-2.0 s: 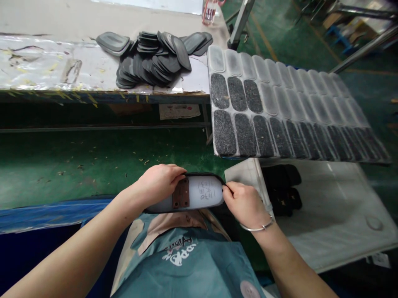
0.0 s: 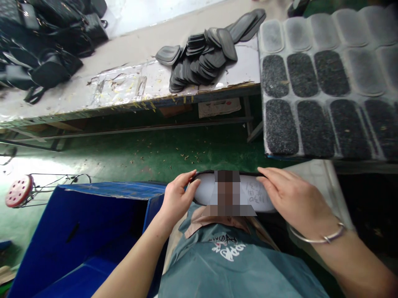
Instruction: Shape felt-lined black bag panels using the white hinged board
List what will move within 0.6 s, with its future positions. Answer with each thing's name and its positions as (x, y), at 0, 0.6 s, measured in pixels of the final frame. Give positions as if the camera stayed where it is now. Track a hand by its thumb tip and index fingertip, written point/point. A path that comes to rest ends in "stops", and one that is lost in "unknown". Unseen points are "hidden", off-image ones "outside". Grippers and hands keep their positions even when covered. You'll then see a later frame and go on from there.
left hand: (196, 181)/(197, 175) (191, 204)/(199, 200)
right hand: (262, 181)/(258, 171) (239, 213)/(231, 215)

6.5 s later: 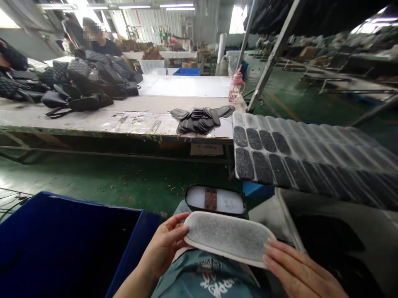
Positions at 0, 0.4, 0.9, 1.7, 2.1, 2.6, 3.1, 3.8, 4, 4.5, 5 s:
black bag body: (216, 200) (216, 200) (209, 192) (209, 194) (211, 194) (207, 192) (219, 193) (220, 185) (222, 188) (218, 189) (220, 191)
white hinged board: (215, 200) (215, 200) (191, 194) (189, 194) hidden hidden hidden hidden hidden hidden hidden
grey felt-lined oval panel: (229, 238) (232, 226) (228, 205) (223, 198) (222, 200) (215, 197) (217, 191) (221, 192) (222, 193) (217, 195) (218, 195)
left hand: (190, 224)/(191, 216) (194, 216)/(192, 203) (186, 196)/(183, 191) (190, 204)/(187, 195) (189, 204)/(187, 196) (188, 202)/(188, 197) (212, 201)/(216, 175) (224, 204)/(237, 195) (224, 205)/(237, 197) (226, 209)/(234, 201) (231, 209)/(239, 201)

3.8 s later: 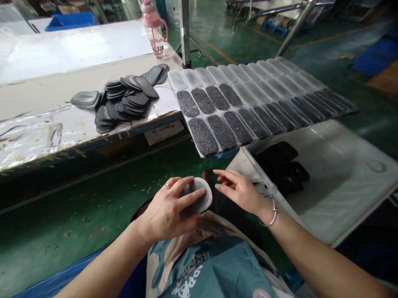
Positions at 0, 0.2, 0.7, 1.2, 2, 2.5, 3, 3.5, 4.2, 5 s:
black bag body: (174, 204) (181, 201) (178, 202) (181, 203) (184, 204) (182, 202) (180, 204) (176, 206) (169, 210) (179, 206)
grey felt-lined oval panel: (185, 199) (187, 201) (183, 202) (185, 201) (187, 202) (183, 203) stops
left hand: (194, 211)/(205, 191) (194, 215)/(206, 195) (200, 215)/(205, 197) (205, 211)/(210, 192) (203, 205)/(206, 191) (195, 217)/(197, 201) (195, 226)/(190, 202) (185, 225)/(183, 201) (184, 231)/(173, 210) (204, 214)/(204, 201)
right hand: (216, 186)/(212, 173) (209, 194)/(203, 177) (211, 191)/(205, 183) (223, 200)/(218, 186) (216, 211)/(213, 211) (217, 201)/(215, 199) (189, 181)/(191, 185) (187, 182)/(187, 181) (157, 185)/(159, 181) (217, 182)/(224, 190)

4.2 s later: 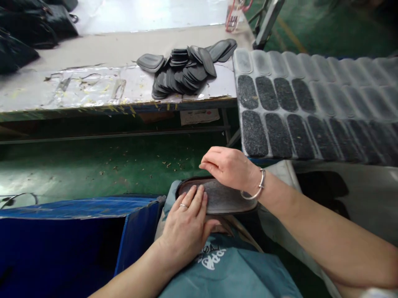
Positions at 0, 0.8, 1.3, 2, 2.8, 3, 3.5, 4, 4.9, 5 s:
black bag body: (218, 196) (214, 194) (214, 194) (216, 194) (214, 195) (212, 196) stops
left hand: (215, 220)/(206, 195) (240, 214)/(240, 201) (236, 226)/(244, 199) (223, 215)/(230, 197) (227, 219)/(226, 203) (227, 217)/(226, 203) (222, 220)/(222, 203) (223, 218)/(223, 205) stops
right hand: (203, 166)/(204, 163) (260, 188)/(265, 199) (260, 190)/(260, 196) (248, 188)/(251, 167) (270, 189)/(258, 181) (259, 189)/(246, 181) (256, 189)/(243, 183) (256, 191)/(247, 186) (256, 191)/(244, 195) (254, 191)/(244, 194)

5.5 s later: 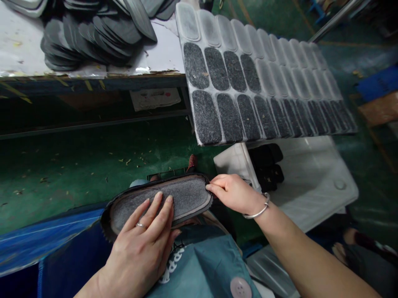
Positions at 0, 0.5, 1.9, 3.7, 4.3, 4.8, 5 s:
black bag body: (157, 205) (156, 205) (156, 205) (165, 205) (173, 204) (169, 205) (169, 206)
grey felt-lined oval panel: (160, 204) (160, 205) (159, 205) (165, 205) (173, 203) (169, 205) (168, 205)
left hand: (175, 228)/(177, 210) (172, 227)/(175, 209) (172, 230)/(175, 209) (92, 220)/(107, 209) (101, 220)/(106, 214) (109, 219)/(109, 215) (114, 216)/(111, 215)

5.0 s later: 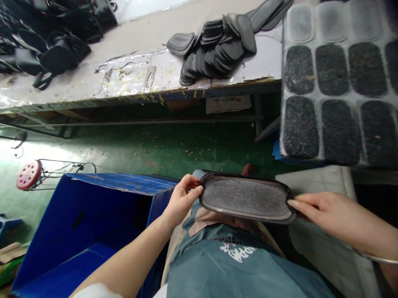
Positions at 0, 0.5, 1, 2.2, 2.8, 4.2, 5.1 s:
black bag body: (246, 199) (245, 198) (240, 196) (239, 195) (241, 195) (246, 194) (240, 194)

